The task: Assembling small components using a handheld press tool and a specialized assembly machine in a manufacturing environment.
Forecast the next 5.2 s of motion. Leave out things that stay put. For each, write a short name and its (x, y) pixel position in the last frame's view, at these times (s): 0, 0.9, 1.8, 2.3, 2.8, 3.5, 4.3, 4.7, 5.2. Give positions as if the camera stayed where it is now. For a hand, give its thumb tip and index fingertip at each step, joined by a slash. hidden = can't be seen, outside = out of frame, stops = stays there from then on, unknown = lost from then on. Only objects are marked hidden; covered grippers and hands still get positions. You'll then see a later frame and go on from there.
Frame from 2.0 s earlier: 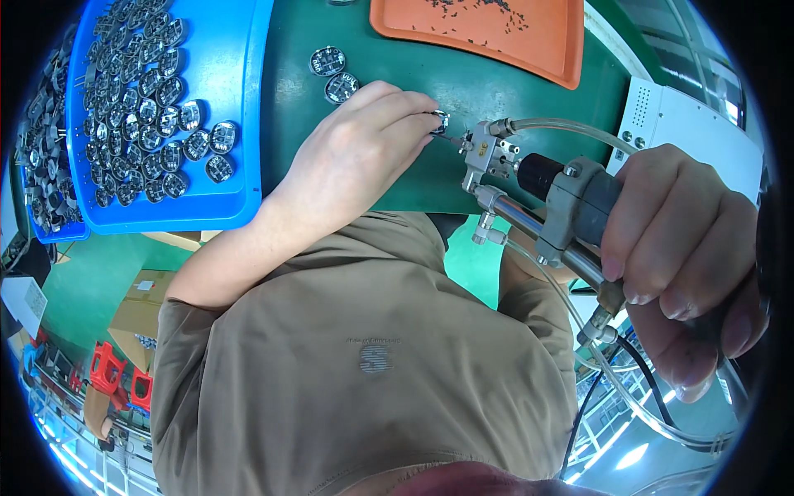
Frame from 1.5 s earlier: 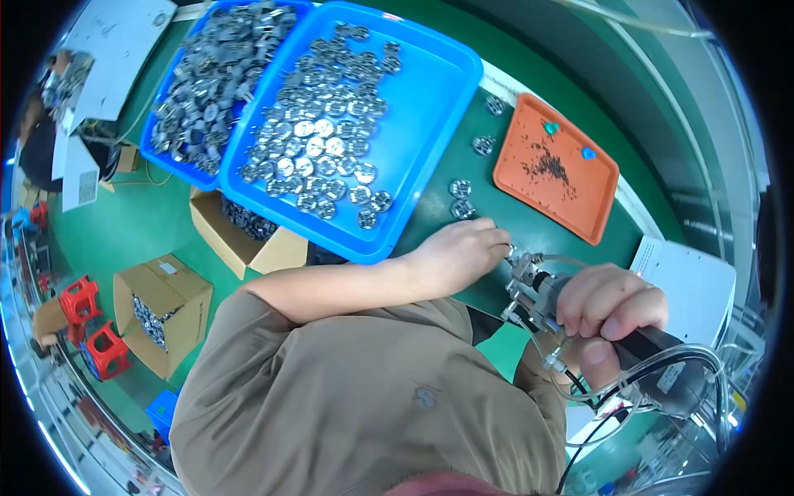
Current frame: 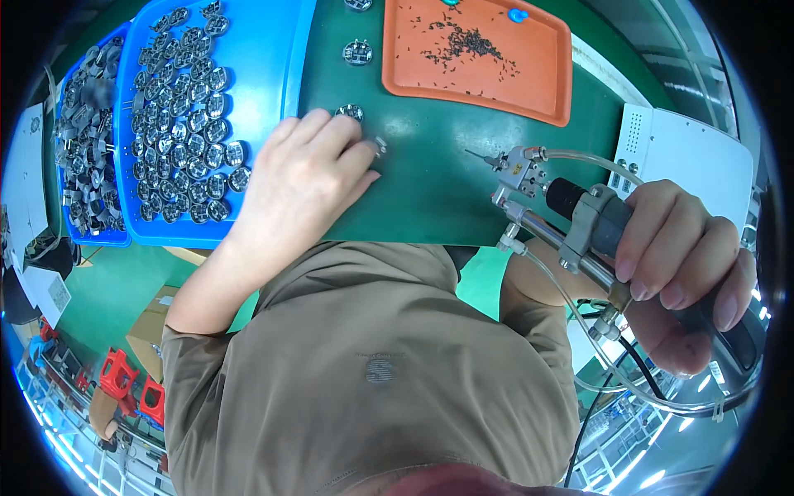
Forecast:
pneumatic screwdriver with screw feeder: (602, 223) (611, 228) (608, 218) (610, 229) (616, 231) (611, 220) (614, 221) (611, 223) (570, 225)
round metal-and-plastic plug component: (370, 146) (407, 177) (387, 205) (395, 205) (390, 212) (438, 181) (430, 176) (428, 180) (439, 173)
small grey plug insert: (380, 146) (425, 175) (425, 175) (425, 175) (425, 175) hidden hidden hidden hidden
left hand: (364, 177)/(369, 154) (395, 193)/(391, 182) (376, 219)/(387, 205) (382, 221)/(387, 211) (380, 212)/(384, 201) (424, 176)/(427, 168) (427, 180)/(426, 166) (417, 198)/(423, 184) (422, 190)/(431, 175)
right hand: (677, 382)/(716, 332) (676, 383)/(710, 334) (690, 383)/(722, 321) (681, 391)/(711, 334) (681, 389)/(714, 333) (672, 383)/(706, 333) (672, 388)/(711, 340) (658, 393)/(701, 347) (653, 384)/(694, 337)

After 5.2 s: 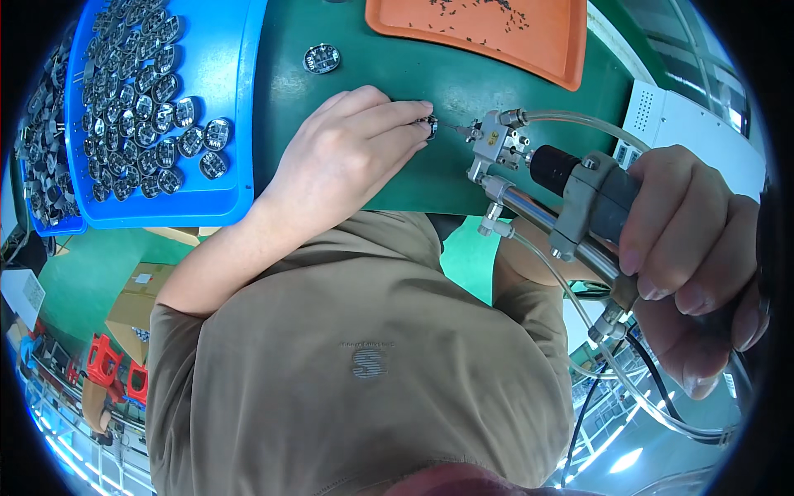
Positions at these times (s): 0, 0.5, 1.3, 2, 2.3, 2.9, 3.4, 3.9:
pneumatic screwdriver with screw feeder: (598, 198) (595, 197) (650, 231) (588, 210) (576, 208) (608, 273) (677, 253) (662, 229)
round metal-and-plastic plug component: (427, 126) (427, 126) (427, 119) (432, 119) (431, 119) (461, 133) (27, 201) hidden
left hand: (406, 146)/(417, 129) (409, 144)/(417, 128) (409, 142)/(421, 124) (410, 139)/(421, 121) (410, 139)/(421, 121) (428, 153)/(440, 136) (34, 170)/(28, 174) (268, 98)/(264, 69)

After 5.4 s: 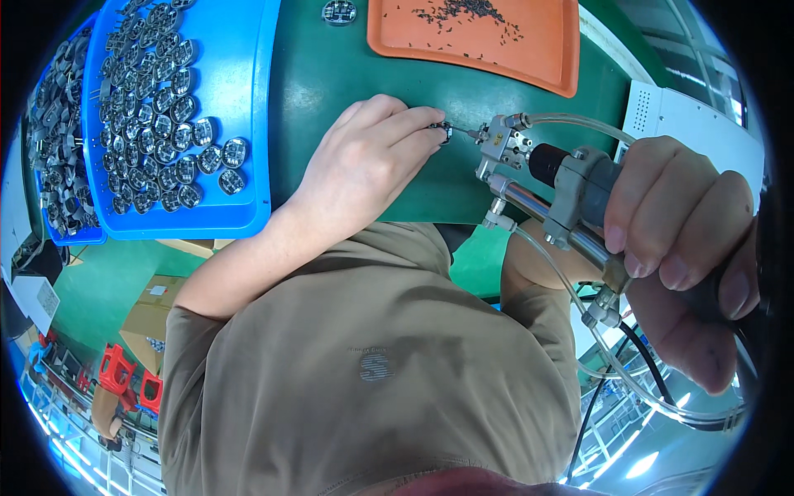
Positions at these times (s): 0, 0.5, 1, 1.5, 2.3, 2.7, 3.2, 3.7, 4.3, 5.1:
pneumatic screwdriver with screw feeder: (586, 188) (571, 182) (646, 221) (586, 208) (575, 207) (572, 205) (617, 280) (649, 235) (649, 219) (633, 243)
round metal-and-plastic plug component: (442, 131) (439, 132) (441, 130) (443, 131) (443, 131) (443, 131) (446, 139) (53, 192) hidden hidden
round metal-and-plastic plug component: (339, 12) (339, 12) (339, 12) (339, 12) (339, 12) (339, 12) (339, 12) (339, 12) (344, 18) (481, 149)
left hand: (422, 152)/(435, 134) (422, 149)/(434, 133) (424, 152)/(437, 135) (425, 149)/(436, 132) (426, 150)/(435, 132) (427, 150)/(437, 132) (436, 160)/(446, 141) (60, 164)/(52, 167) (326, 37)/(335, 21) (463, 162)/(477, 145)
right hand: (698, 400)/(736, 327) (686, 397)/(721, 307) unknown

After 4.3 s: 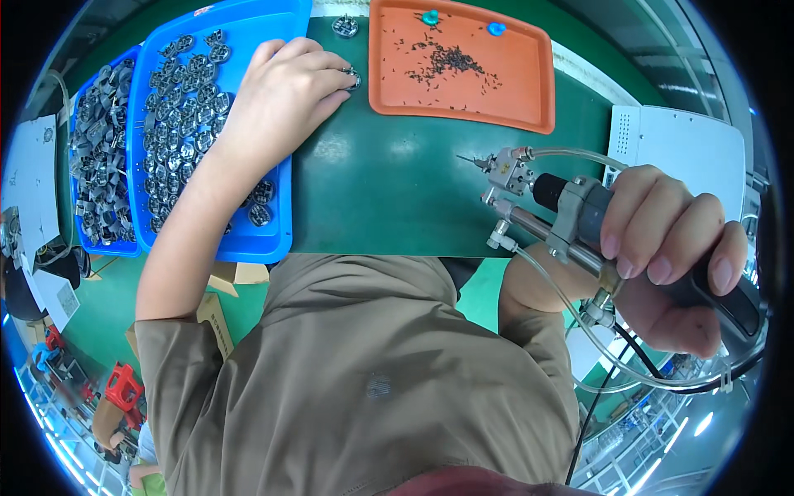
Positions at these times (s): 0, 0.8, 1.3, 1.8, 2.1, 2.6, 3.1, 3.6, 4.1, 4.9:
pneumatic screwdriver with screw feeder: (586, 213) (576, 237) (589, 225) (578, 223) (538, 210) (513, 224) (511, 225) (446, 255) (596, 214) (589, 197)
round metal-and-plastic plug component: (350, 79) (459, 183) (413, 180) (416, 180) (415, 175) (418, 176) (418, 177) (430, 180) (81, 186) hidden
round metal-and-plastic plug component: (345, 26) (345, 26) (345, 26) (345, 26) (345, 26) (345, 26) (345, 26) (345, 26) (345, 26) (357, 50)
left hand: (337, 94)/(344, 81) (447, 196)/(457, 180) (405, 127)/(406, 111) (398, 194)/(405, 182) (398, 189)/(409, 176) (401, 189)/(409, 176) (400, 191)/(407, 177) (406, 198)/(406, 193) (97, 164)/(90, 165) (347, 62)/(349, 53)
right hand: (693, 368)/(718, 286) (657, 420)/(693, 345) (668, 390)/(700, 305) (678, 396)/(707, 307) (655, 404)/(675, 313) (622, 426)/(638, 333) (613, 429)/(629, 336) (542, 373)/(575, 269) (691, 324)/(696, 254) (695, 345)/(711, 261)

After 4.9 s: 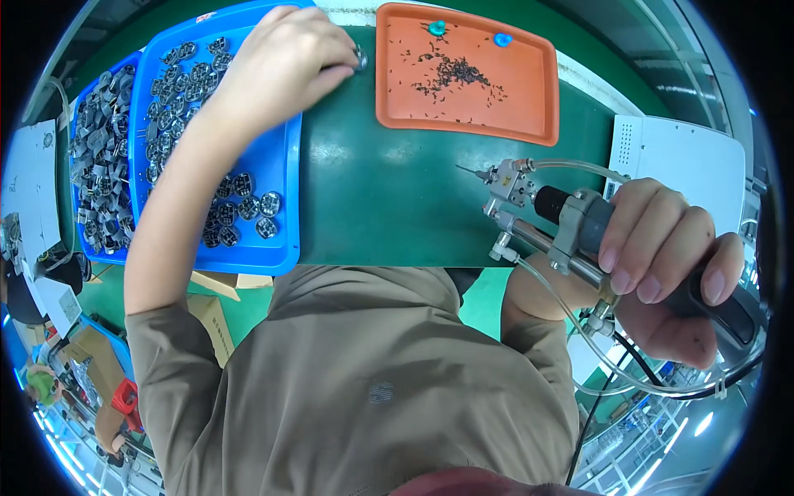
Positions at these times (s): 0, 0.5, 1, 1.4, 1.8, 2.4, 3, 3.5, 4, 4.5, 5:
pneumatic screwdriver with screw feeder: (588, 226) (539, 217) (529, 217) (537, 219) (529, 213) (598, 234) (552, 229) (506, 235) (628, 247) (623, 230) (623, 216)
round metal-and-plastic plug component: (356, 58) (428, 183) (429, 182) (434, 182) (444, 179) (447, 176) (447, 177) (456, 174) hidden hidden hidden
left hand: (346, 71)/(348, 61) (412, 195)/(416, 184) (415, 194)/(416, 186) (417, 194)/(417, 186) (428, 196)/(427, 188) (427, 191)/(436, 180) (432, 190)/(437, 178) (431, 193)/(428, 191) (128, 137)/(120, 131) outside outside
right hand: (687, 383)/(711, 303) (658, 393)/(676, 293) (648, 401)/(660, 294) (650, 401)/(662, 302) (666, 340)/(659, 246) (703, 397)/(715, 313) (672, 404)/(678, 311) (629, 362)/(630, 265) (706, 325)/(715, 275) (677, 336)/(710, 274) (695, 349)/(726, 273)

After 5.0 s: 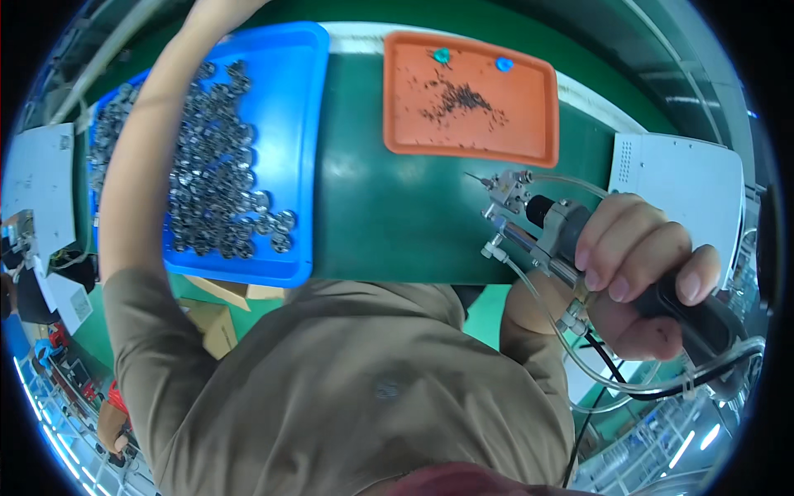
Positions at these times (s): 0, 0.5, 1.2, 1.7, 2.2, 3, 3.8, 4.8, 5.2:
pneumatic screwdriver with screw feeder: (568, 231) (551, 253) (552, 255) (553, 248) (520, 243) (572, 261) (498, 254) (573, 262) (576, 251)
round metal-and-plastic plug component: hidden (412, 195) (412, 201) (426, 203) (428, 204) (427, 200) (430, 203) (100, 216) hidden
left hand: outside (409, 219)/(411, 206) (409, 201)/(416, 184) (408, 216)/(414, 209) (413, 216)/(416, 209) (410, 214)/(417, 206) (410, 214)/(418, 204) (107, 195)/(102, 190) (171, 37)/(172, 22)
right hand: (655, 372)/(691, 289) (651, 411)/(672, 336) (628, 405)/(668, 319) (653, 411)/(663, 323) (623, 413)/(628, 320) (680, 400)/(695, 325) (604, 420)/(605, 333) (651, 361)/(672, 302) (648, 355)/(678, 295)

